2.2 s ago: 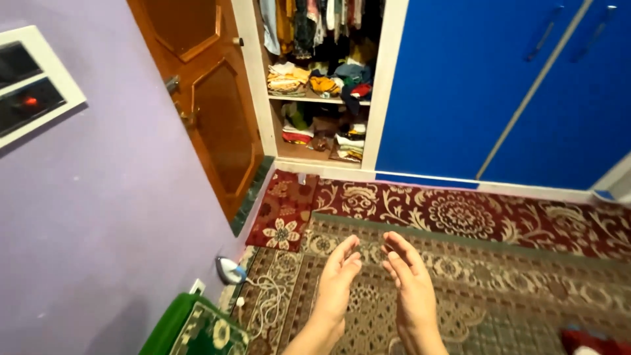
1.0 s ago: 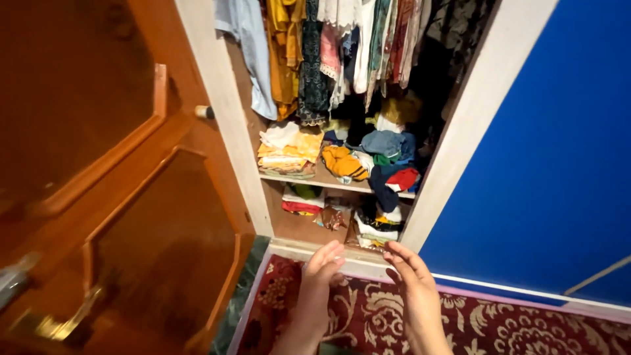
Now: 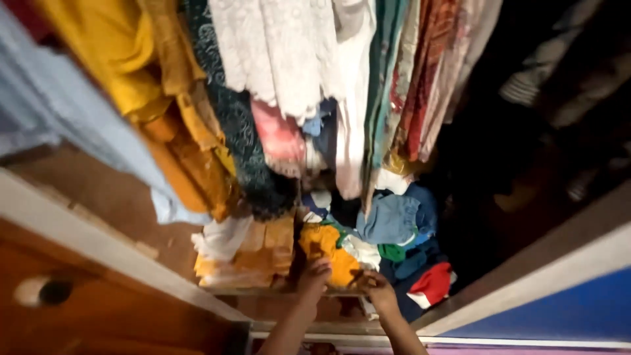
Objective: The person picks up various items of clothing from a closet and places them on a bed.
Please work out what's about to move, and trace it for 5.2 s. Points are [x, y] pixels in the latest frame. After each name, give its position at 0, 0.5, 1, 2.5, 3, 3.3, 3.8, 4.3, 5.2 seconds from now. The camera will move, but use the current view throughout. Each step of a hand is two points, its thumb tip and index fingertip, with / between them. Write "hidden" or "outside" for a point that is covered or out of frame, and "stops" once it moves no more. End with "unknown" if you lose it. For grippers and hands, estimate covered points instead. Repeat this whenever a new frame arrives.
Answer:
mustard yellow garment: [328, 254] [348, 266] [339, 255] outside hidden hidden hidden hidden hidden
light blue denim shorts: [387, 219] [387, 219] [400, 219] hidden hidden hidden hidden hidden hidden
left hand: [328, 271]/[327, 263] [345, 269]/[350, 250] [352, 244]/[348, 244] outside unknown
right hand: [362, 286]/[363, 273] [361, 267]/[359, 265] [390, 238]/[402, 239] unknown

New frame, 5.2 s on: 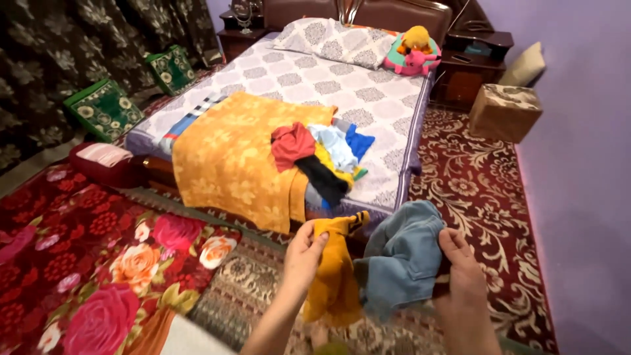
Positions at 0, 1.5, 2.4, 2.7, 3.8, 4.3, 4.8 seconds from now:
mustard yellow garment: [332, 273] [320, 149] hidden hidden hidden hidden hidden
light blue denim shorts: [402, 258] [311, 126] hidden hidden hidden hidden hidden
left hand: [326, 234]/[330, 227] [288, 138]/[279, 135] outside outside unknown
right hand: [446, 232]/[442, 231] [326, 127]/[327, 121] outside outside unknown

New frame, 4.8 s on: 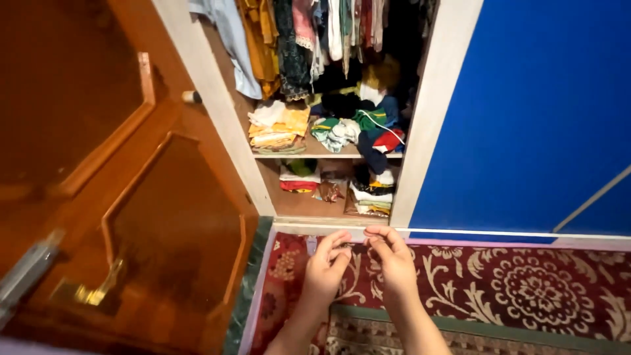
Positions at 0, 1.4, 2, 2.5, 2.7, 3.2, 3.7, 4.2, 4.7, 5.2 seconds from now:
black garment: [340, 105] [340, 105] [341, 100] [359, 113] [364, 121] [372, 149] [371, 115] [359, 124] [360, 124] [370, 184]
green shorts with yellow stripes: [368, 119] [368, 119] [368, 119] [368, 119] [368, 119] [368, 119] [370, 114] [380, 129] [373, 72] [385, 141]
left hand: [346, 252]/[344, 232] [331, 113]/[334, 108] [335, 116]/[343, 129] [359, 113]/[365, 114] [362, 107]/[371, 106] [358, 148]/[361, 154] [364, 131]/[369, 130] [370, 132]/[374, 130] [374, 75]/[379, 70] [413, 125]/[422, 122]
right hand: [374, 239]/[369, 231] [342, 127]/[344, 122] [360, 111]/[360, 110] [388, 123]/[387, 122] [388, 137]/[392, 145] [390, 144]/[398, 139] [382, 132]/[386, 128] [377, 144]/[383, 141] [378, 149]/[385, 145] [395, 213]/[410, 214]

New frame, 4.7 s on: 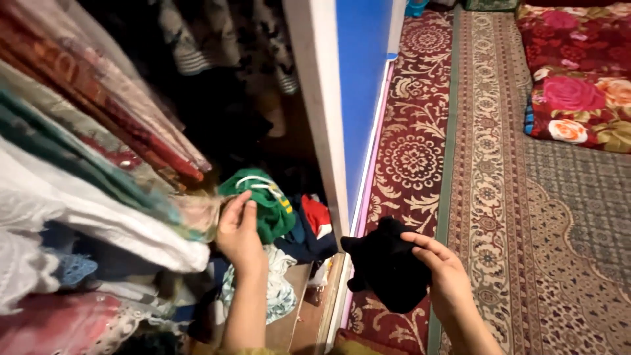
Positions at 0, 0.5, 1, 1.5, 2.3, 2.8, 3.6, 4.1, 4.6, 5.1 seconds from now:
black garment: [387, 266] [593, 295] outside outside outside outside hidden hidden hidden hidden
green shorts with yellow stripes: [260, 204] [599, 258] outside outside outside outside hidden hidden hidden outside
left hand: [253, 204]/[248, 192] [478, 191]/[480, 178] outside outside outside outside unknown
right hand: [415, 251]/[404, 237] [601, 271]/[590, 250] outside outside outside unknown

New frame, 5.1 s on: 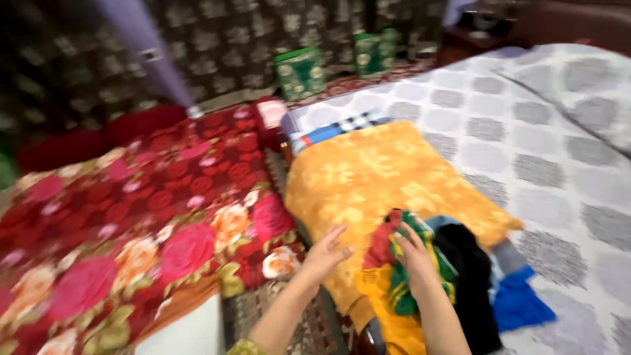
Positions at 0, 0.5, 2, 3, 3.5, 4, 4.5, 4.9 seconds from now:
left hand: [352, 249]/[344, 226] outside unknown
right hand: [398, 236]/[401, 224] outside/[182, 341] unknown

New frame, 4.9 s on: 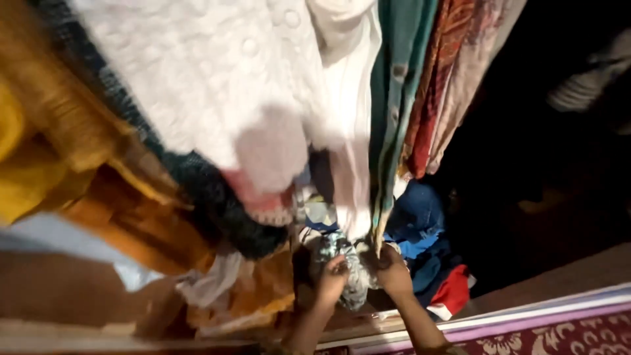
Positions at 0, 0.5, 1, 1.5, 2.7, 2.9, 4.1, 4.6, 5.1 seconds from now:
off-white garment: [361, 264] [366, 273] [365, 269] [359, 276] [395, 260] [407, 247] outside outside hidden
dark teal garment: [428, 264] [428, 264] [428, 264] [428, 264] [428, 264] [431, 260] [460, 216] outside hidden
left hand: [348, 270]/[345, 256] [361, 294]/[359, 275] [350, 277]/[349, 277] [348, 296]/[350, 282] [383, 238]/[390, 230] [390, 247]/[391, 229] [446, 199]/[453, 194] outside unknown
right hand: [378, 264]/[383, 245] [384, 246]/[387, 239] [375, 248]/[378, 241] [378, 273]/[386, 267] [385, 258]/[402, 233] [412, 239]/[411, 229] outside outside unknown

